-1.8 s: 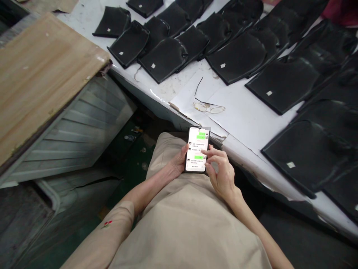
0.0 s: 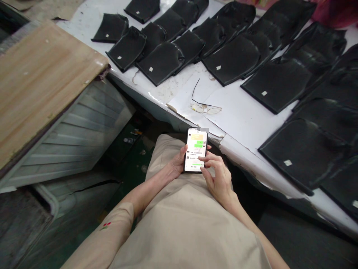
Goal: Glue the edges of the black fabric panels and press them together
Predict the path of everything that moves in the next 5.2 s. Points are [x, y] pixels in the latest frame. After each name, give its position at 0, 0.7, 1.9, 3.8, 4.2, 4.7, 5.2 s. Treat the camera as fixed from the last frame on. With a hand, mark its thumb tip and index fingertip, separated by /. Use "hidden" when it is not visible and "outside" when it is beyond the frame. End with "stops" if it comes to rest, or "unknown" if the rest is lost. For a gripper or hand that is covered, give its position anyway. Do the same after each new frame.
right hand: [202, 167]/[204, 167] [202, 165]/[205, 165] [215, 157]/[215, 156] [203, 143]/[203, 137] [212, 151]/[214, 146] [211, 152]/[213, 147] [212, 159]/[213, 154]

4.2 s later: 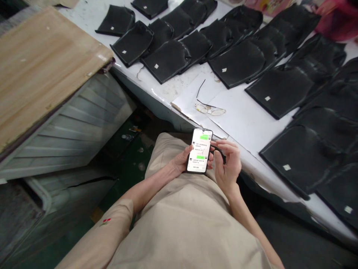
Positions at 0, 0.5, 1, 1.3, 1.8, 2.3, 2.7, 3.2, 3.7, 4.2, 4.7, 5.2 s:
left hand: [193, 145]/[213, 148] [196, 143]/[210, 145] [194, 140]/[210, 145] [193, 140]/[210, 146] [190, 140]/[209, 145] [193, 139]/[208, 143] [192, 139]/[210, 145] [193, 140]/[207, 145] [192, 140]/[207, 147] stops
right hand: [217, 153]/[219, 147] [215, 153]/[217, 149] [215, 160]/[217, 155] [214, 161]/[217, 156] [200, 166]/[214, 151] [199, 165]/[213, 149] [199, 165]/[213, 149] [210, 152]/[217, 142] [201, 163]/[214, 147] [197, 167]/[213, 146] [204, 167]/[210, 156] [202, 170]/[197, 170]

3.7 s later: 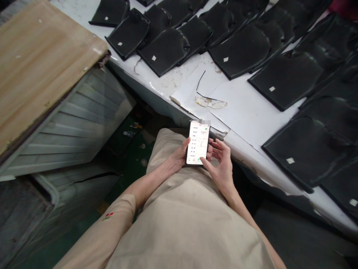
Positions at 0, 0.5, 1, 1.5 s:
left hand: [192, 134]/[208, 141] [191, 138]/[211, 142] [190, 138]/[210, 141] [186, 141]/[209, 142]
right hand: [201, 157]/[215, 141] [197, 161]/[214, 140] [205, 161]/[211, 150] [202, 164]/[198, 165]

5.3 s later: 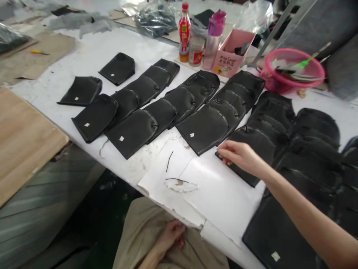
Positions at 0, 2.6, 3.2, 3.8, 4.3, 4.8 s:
black fabric panel with white sticker: [282, 235] [282, 235] [282, 235] [282, 235] [275, 246] outside

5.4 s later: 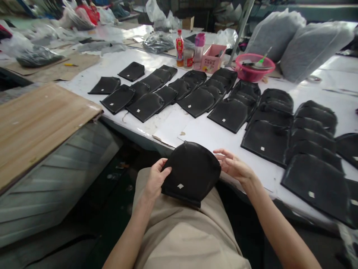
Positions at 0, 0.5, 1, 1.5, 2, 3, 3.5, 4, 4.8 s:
black fabric panel with white sticker: [190, 173] [186, 173] [187, 171] [193, 164] [189, 175] [189, 178] [185, 178] [186, 181] [184, 178]
left hand: [174, 168]/[172, 165] [171, 169]/[169, 165] [174, 173]/[176, 169] [169, 179]/[167, 180] [180, 178]/[181, 176] [168, 171]/[161, 166] [166, 169]/[165, 167] [164, 169]/[165, 170] [159, 168]/[162, 172]
right hand: [222, 162]/[212, 155] [207, 160]/[207, 158] [203, 168]/[202, 164] [211, 162]/[215, 163] [202, 167]/[207, 168] [197, 171]/[197, 168] [209, 172]/[203, 157] [202, 164]/[205, 166] [205, 162]/[209, 165]

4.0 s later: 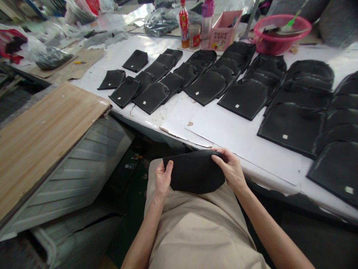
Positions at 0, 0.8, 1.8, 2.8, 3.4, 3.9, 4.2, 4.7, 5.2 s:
black fabric panel with white sticker: [195, 172] [193, 169] [194, 169] [205, 171] [201, 172] [201, 174] [202, 175] [212, 175] [213, 180]
left hand: [171, 160]/[173, 161] [167, 160]/[170, 163] [163, 162]/[164, 164] [203, 159]/[199, 166] [204, 155]/[197, 166] [206, 158]/[200, 166] [207, 158]/[201, 165] [213, 162]/[205, 167] [215, 167]/[210, 171]
right hand: [212, 155]/[215, 157] [215, 153]/[219, 156] [218, 157]/[222, 163] [209, 163]/[216, 163] [207, 167]/[209, 170] [209, 168]/[206, 170] [211, 167]/[210, 170] [214, 161]/[215, 160] [216, 169]/[216, 161]

